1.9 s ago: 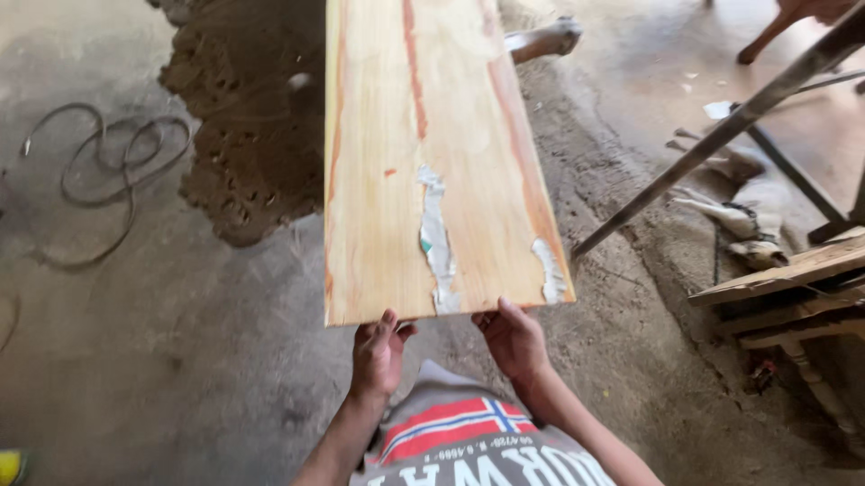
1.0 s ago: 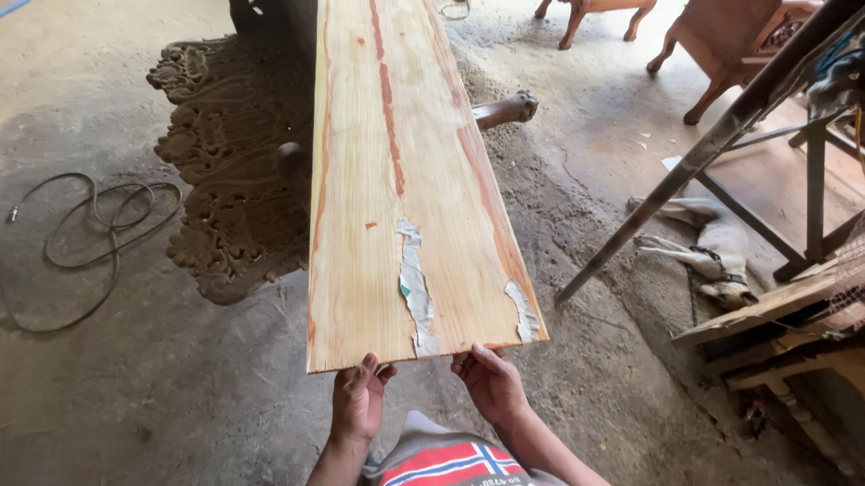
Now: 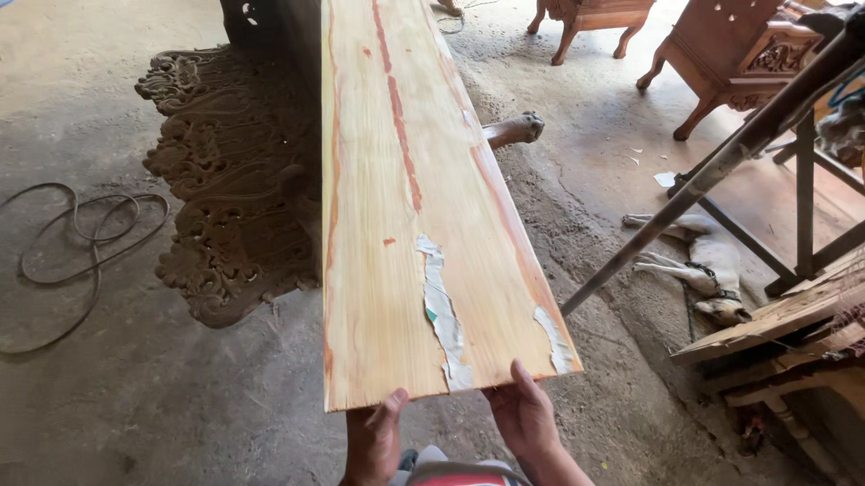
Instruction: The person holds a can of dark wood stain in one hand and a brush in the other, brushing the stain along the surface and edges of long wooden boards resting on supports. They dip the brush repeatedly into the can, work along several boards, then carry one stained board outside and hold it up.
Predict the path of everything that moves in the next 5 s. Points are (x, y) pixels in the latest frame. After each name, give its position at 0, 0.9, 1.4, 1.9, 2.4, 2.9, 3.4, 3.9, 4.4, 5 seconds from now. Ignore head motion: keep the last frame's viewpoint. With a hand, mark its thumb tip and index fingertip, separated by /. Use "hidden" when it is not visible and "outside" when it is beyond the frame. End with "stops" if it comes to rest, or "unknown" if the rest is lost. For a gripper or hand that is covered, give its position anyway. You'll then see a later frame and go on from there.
long wooden board with tape patches and red streak: (419, 189) (511, 111) (641, 29) outside outside outside outside outside outside outside
left hand: (399, 391)/(380, 356) (441, 278)/(413, 244) (564, 119)/(534, 104) (590, 48)/(571, 44) outside outside outside outside outside outside
right hand: (519, 363)/(506, 347) (604, 246)/(595, 226) (712, 103)/(698, 104) (709, 43)/(702, 44) outside outside outside outside outside outside

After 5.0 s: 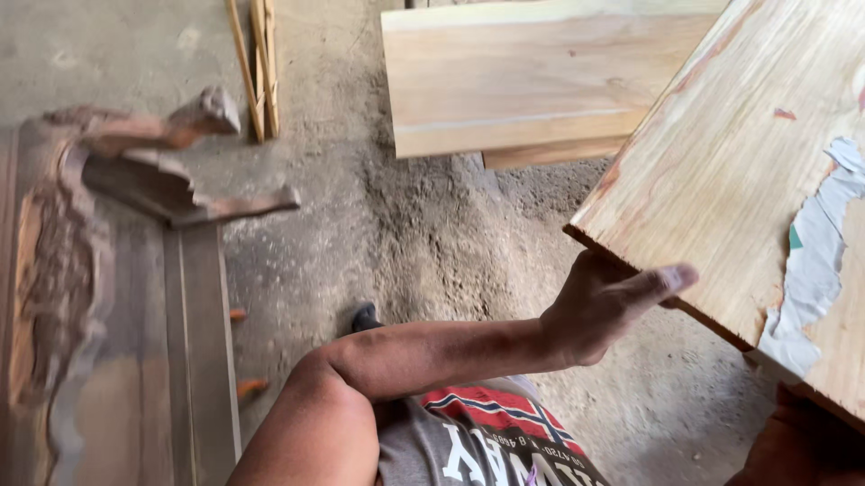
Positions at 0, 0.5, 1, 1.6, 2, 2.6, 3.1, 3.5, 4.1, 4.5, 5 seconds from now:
long wooden board with tape patches and red streak: (764, 175) (652, 17) outside outside outside outside outside outside outside outside outside
long pale wooden board with yellowish edge: (541, 74) (465, 66) (497, 137) (550, 200) (566, 151) (623, 131) (685, 144) outside stops
left hand: (685, 275)/(676, 296) (564, 45)/(575, 36) outside outside outside outside outside outside outside outside outside
right hand: outside (473, 190)/(467, 183) (445, 208)/(437, 207) (479, 276)/(472, 288) (511, 143)/(547, 148) (532, 99)/(574, 116) (529, 115)/(549, 145) outside/(732, 3) outside outside outside

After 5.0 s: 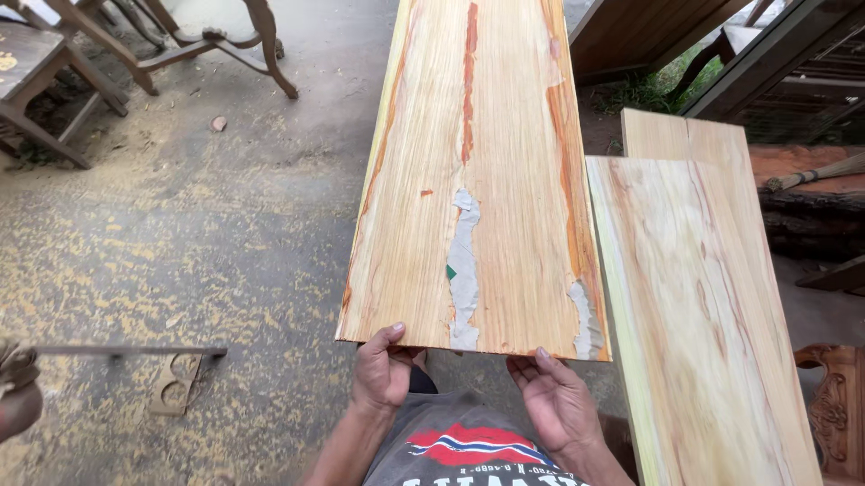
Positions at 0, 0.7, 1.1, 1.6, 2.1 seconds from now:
long wooden board with tape patches and red streak: (476, 169) (474, 2) outside outside outside
left hand: (399, 328)/(401, 307) (387, 88)/(395, 88) (404, 15)/(411, 19) outside outside
right hand: (544, 352)/(536, 340) (482, 132)/(482, 134) (476, 58)/(476, 61) outside outside

